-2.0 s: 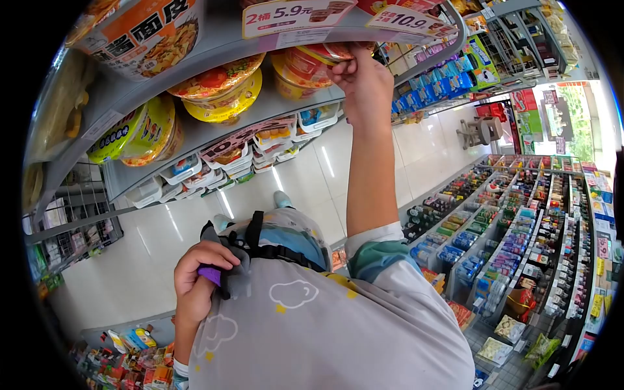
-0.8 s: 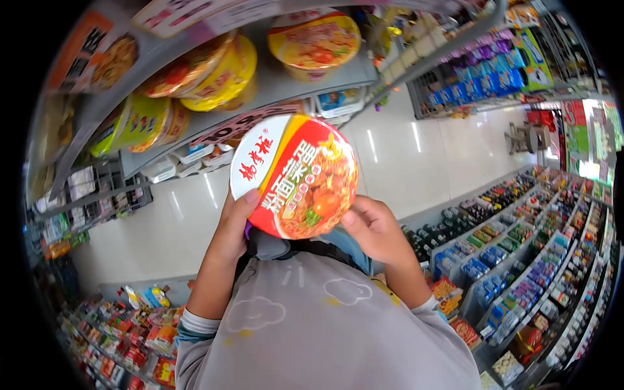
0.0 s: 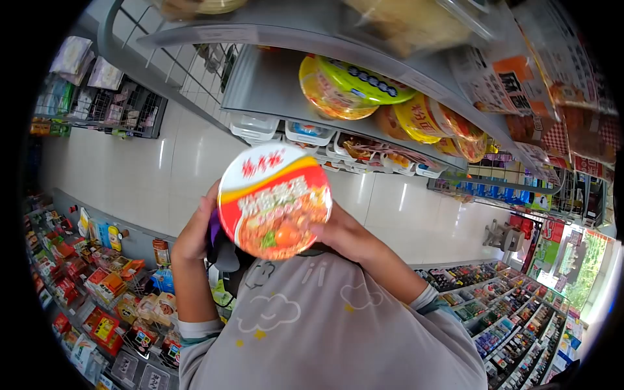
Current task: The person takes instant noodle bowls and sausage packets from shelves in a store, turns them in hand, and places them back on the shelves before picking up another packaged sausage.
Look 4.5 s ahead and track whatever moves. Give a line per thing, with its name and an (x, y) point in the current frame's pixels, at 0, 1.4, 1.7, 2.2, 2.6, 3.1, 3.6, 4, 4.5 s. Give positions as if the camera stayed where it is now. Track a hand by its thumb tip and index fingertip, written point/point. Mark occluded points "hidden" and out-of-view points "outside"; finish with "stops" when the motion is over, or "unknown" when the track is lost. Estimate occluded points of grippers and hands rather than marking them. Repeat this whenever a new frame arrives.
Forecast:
red and white instant noodle bowl: (275, 200) (245, 76) (251, 70) (250, 70) (250, 71) (254, 72) (261, 83) stops
purple and gray pouch: (220, 244) (214, 175) (217, 174) (220, 171) (217, 176) (227, 173) (247, 210) (334, 246) (378, 263)
left hand: (209, 196)/(234, 181) (226, 130)/(220, 108) (229, 128)/(226, 103) (231, 127)/(227, 102) (225, 129)/(224, 102) (236, 130)/(224, 92) (249, 164)/(248, 149) (334, 211)/(333, 203) (377, 235)/(375, 228)
right hand: (307, 227)/(297, 187) (253, 94)/(256, 94) (257, 88)/(260, 89) (259, 86)/(258, 87) (255, 95)/(266, 91) (265, 102)/(275, 95) (353, 169)/(338, 162) (494, 181)/(489, 174) (468, 163)/(482, 147)

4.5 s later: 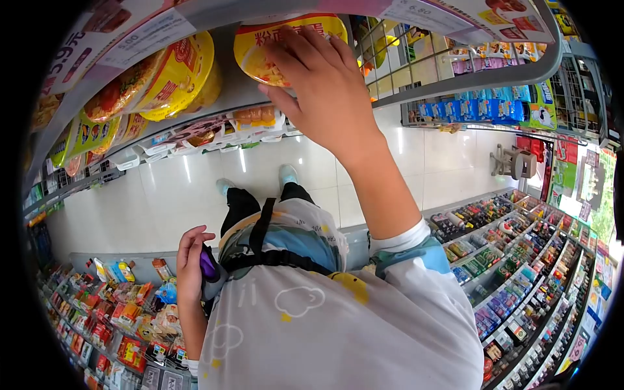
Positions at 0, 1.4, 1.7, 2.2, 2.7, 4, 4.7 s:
red and white instant noodle bowl: hidden hidden hidden hidden hidden (287, 81) (156, 248)
purple and gray pouch: (211, 271) (167, 284) (164, 287) (164, 289) (162, 283) (146, 269) (134, 276)
left hand: (197, 239)/(204, 228) (152, 259)/(156, 247) (148, 265)/(152, 252) (149, 266)/(152, 254) (147, 258)/(150, 245) (138, 244)/(146, 232) (131, 261)/(143, 220)
right hand: (272, 91)/(276, 49) outside outside outside outside (328, 121)/(317, 101) (168, 275)/(191, 241)

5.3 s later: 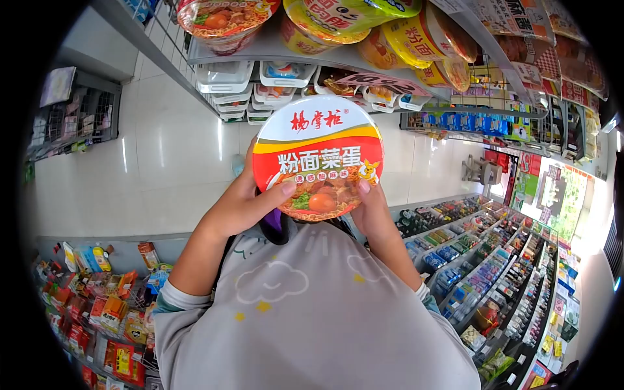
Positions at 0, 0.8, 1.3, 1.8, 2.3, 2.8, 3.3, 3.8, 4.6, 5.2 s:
red and white instant noodle bowl: (318, 158) (314, 172) (301, 191) (300, 192) (301, 185) (306, 177) (304, 170) (303, 176) (312, 181) (312, 190)
purple and gray pouch: (275, 224) (271, 224) (263, 236) (262, 237) (263, 230) (266, 221) (270, 213) (271, 219) (272, 238) (273, 246)
left hand: (293, 185)/(279, 136) (306, 233)/(273, 148) (279, 205)/(272, 166) (277, 201)/(272, 165) (278, 190)/(276, 160) (283, 178)/(278, 154) (287, 179)/(276, 150) (282, 185)/(274, 154) (277, 189)/(286, 167) unknown
right hand: (353, 179)/(349, 148) (390, 166)/(328, 161) (328, 203)/(337, 156) (326, 198)/(334, 158) (329, 187)/(334, 154) (334, 178)/(337, 148) (322, 181)/(342, 143) (321, 191)/(342, 149) (338, 210)/(356, 161) (335, 228)/(357, 167)

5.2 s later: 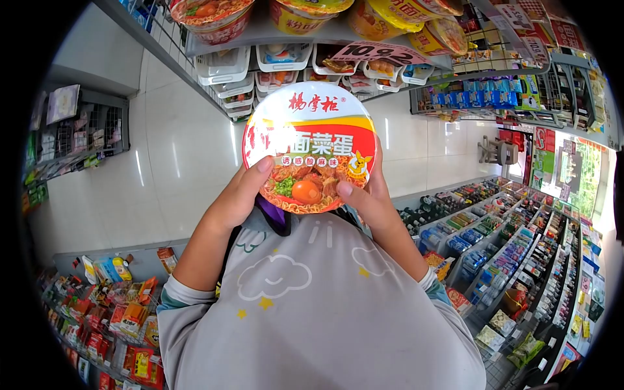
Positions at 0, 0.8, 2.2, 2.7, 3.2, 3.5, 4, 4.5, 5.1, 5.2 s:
red and white instant noodle bowl: (310, 147) (306, 157) (246, 102) outside outside outside outside outside outside outside
purple and gray pouch: (275, 215) (277, 227) (202, 228) (205, 240) (200, 240) (209, 239) (241, 240) (285, 233) (339, 211) (351, 204)
right hand: (337, 182)/(357, 124) (332, 200)/(354, 125) (277, 128)/(255, 111) outside/(237, 30) outside/(203, 22) outside/(199, 11) outside/(202, 7) outside/(200, 3) (356, 199)/(327, 186) (378, 203)/(340, 184)

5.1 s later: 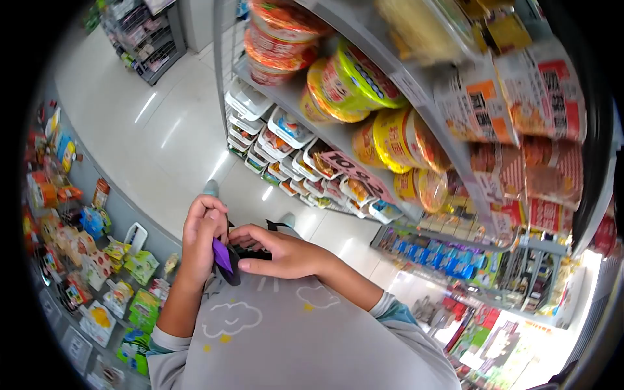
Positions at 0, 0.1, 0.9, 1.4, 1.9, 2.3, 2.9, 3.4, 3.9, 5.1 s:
purple and gray pouch: (226, 260) (237, 261) (342, 245) (338, 214) (347, 212) (343, 254) (343, 288) (385, 292) (357, 311) (355, 319)
yellow and white sausage packet: hidden hidden (360, 191) (360, 191) (366, 195) (368, 224) (365, 257) (360, 250) (357, 269) (365, 280)
left hand: (217, 210)/(223, 211) (230, 209)/(236, 208) (328, 250)/(331, 240) (342, 269)/(342, 264) (339, 264)/(340, 258) (327, 263)/(329, 260) (356, 267)/(347, 264) (365, 258)/(357, 243) (350, 278)/(344, 265) (360, 296)/(358, 280)
right hand: (243, 260)/(234, 239) (256, 275)/(243, 245) (356, 240)/(350, 234) (360, 196)/(349, 198) (368, 203)/(359, 202) (367, 248)/(362, 244) (357, 280)/(365, 269) (378, 294)/(387, 280) (365, 292)/(348, 280) (367, 297)/(355, 285)

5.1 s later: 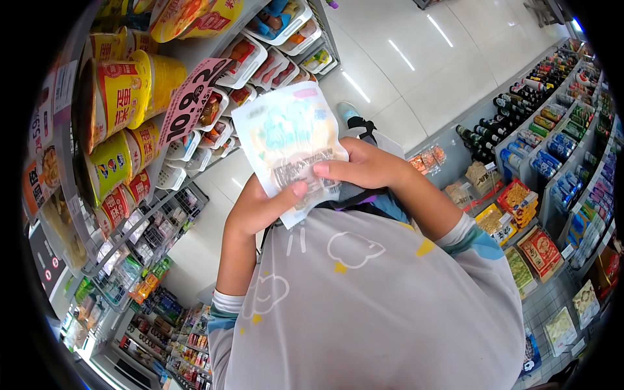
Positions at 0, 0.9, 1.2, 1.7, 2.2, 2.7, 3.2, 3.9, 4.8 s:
purple and gray pouch: (359, 199) (349, 193) (346, 192) (344, 189) (350, 183) (386, 112) (368, 142) (368, 196) (276, 234)
yellow and white sausage packet: (291, 151) (284, 143) (266, 137) (277, 135) (295, 128) (296, 123) (268, 136) (286, 152) (222, 208)
left hand: (301, 184)/(302, 151) (304, 178)/(302, 149) (276, 153)/(282, 138) (297, 158)/(297, 141) (297, 164)/(308, 152) (271, 156)/(303, 134) (276, 158)/(274, 135) (296, 192)/(294, 150) (236, 241)/(243, 202)
right hand: (315, 168)/(299, 166) (312, 164)/(295, 157) (307, 167)/(293, 161) (305, 154)/(294, 141) (314, 146)/(307, 131) (328, 153)/(330, 126) (325, 171)/(327, 136) (316, 182)/(309, 187) (240, 238)/(230, 220)

